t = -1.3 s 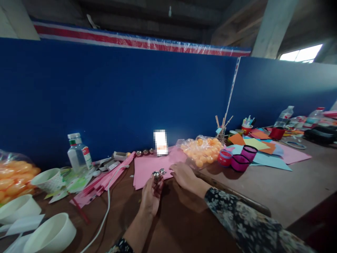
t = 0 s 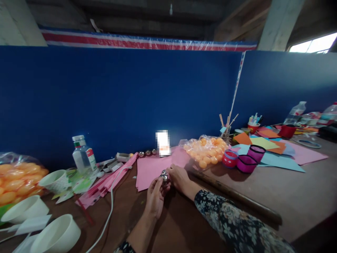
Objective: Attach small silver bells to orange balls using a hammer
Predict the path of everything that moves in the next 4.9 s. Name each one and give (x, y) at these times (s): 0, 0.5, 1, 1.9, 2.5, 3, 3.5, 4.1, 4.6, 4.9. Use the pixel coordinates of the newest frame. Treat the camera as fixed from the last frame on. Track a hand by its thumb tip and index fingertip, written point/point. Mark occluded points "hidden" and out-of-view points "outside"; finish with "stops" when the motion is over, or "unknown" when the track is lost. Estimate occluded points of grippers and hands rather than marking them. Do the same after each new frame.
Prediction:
left hand: (163, 179)/(163, 177) (163, 179)/(164, 177) (163, 180)/(164, 177) (164, 180)/(163, 172) (164, 181)/(163, 174) (164, 181)/(163, 175) (164, 179)/(164, 175) (163, 179)/(164, 175) (168, 180)/(167, 174) (171, 184)/(169, 175)
right hand: (170, 175)/(169, 175) (171, 173)/(169, 174) (174, 174)/(169, 174) (173, 177)/(170, 179) (173, 179)/(170, 181) (172, 179)/(170, 182) (173, 179)/(170, 183) (173, 180)/(170, 181) (173, 180)/(169, 179) (173, 177)/(169, 176)

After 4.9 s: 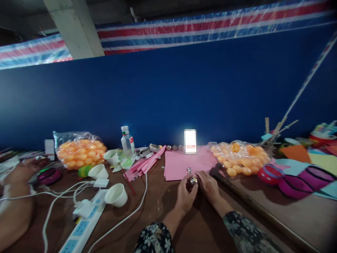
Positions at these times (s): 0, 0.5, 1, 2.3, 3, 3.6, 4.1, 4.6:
large round silver bell: (193, 181) (201, 187) (201, 191) stops
left hand: (197, 184)/(195, 175) (204, 194)/(204, 183) (205, 195)/(206, 188) stops
right hand: (199, 177)/(194, 174) (198, 171)/(195, 171) (191, 172)/(190, 170) (191, 167)/(189, 169) (193, 168)/(191, 170) (191, 171)/(191, 170) stops

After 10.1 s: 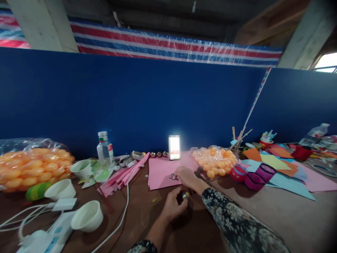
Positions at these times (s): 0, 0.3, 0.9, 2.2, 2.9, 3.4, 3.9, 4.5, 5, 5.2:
right hand: (175, 176)/(174, 172) (173, 177)/(174, 177) (172, 176)/(172, 175) (172, 176)/(170, 178) (181, 178)/(181, 179) (180, 179)/(180, 180) (180, 174)/(181, 175) stops

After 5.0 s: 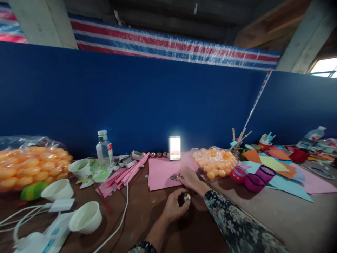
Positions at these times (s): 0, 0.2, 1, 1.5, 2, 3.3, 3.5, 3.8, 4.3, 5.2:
large round silver bell: (187, 197) (187, 197) (186, 196) (186, 196) (187, 195) (188, 198) (189, 198) (188, 197) (189, 198) (183, 187)
left hand: (188, 201)/(191, 196) (188, 201)/(191, 195) (186, 199)/(189, 192) (187, 199)/(189, 192) (187, 199)/(190, 192) (189, 202)/(191, 194) (190, 202)/(191, 195) (189, 202)/(191, 194) (190, 202)/(191, 195) (185, 192)/(183, 182)

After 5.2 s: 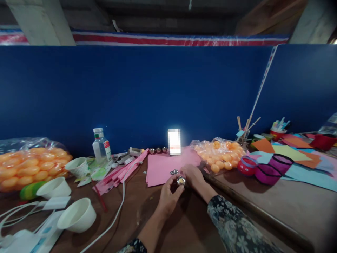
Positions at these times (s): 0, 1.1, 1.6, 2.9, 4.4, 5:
large round silver bell: (181, 181) (171, 177) stops
left hand: (184, 186)/(182, 176) (174, 182)/(171, 173) (174, 180)/(172, 173) (173, 179)/(170, 171) stops
right hand: (183, 173)/(182, 174) (177, 181)/(171, 177) (178, 180)/(173, 176) (178, 176)/(175, 175) stops

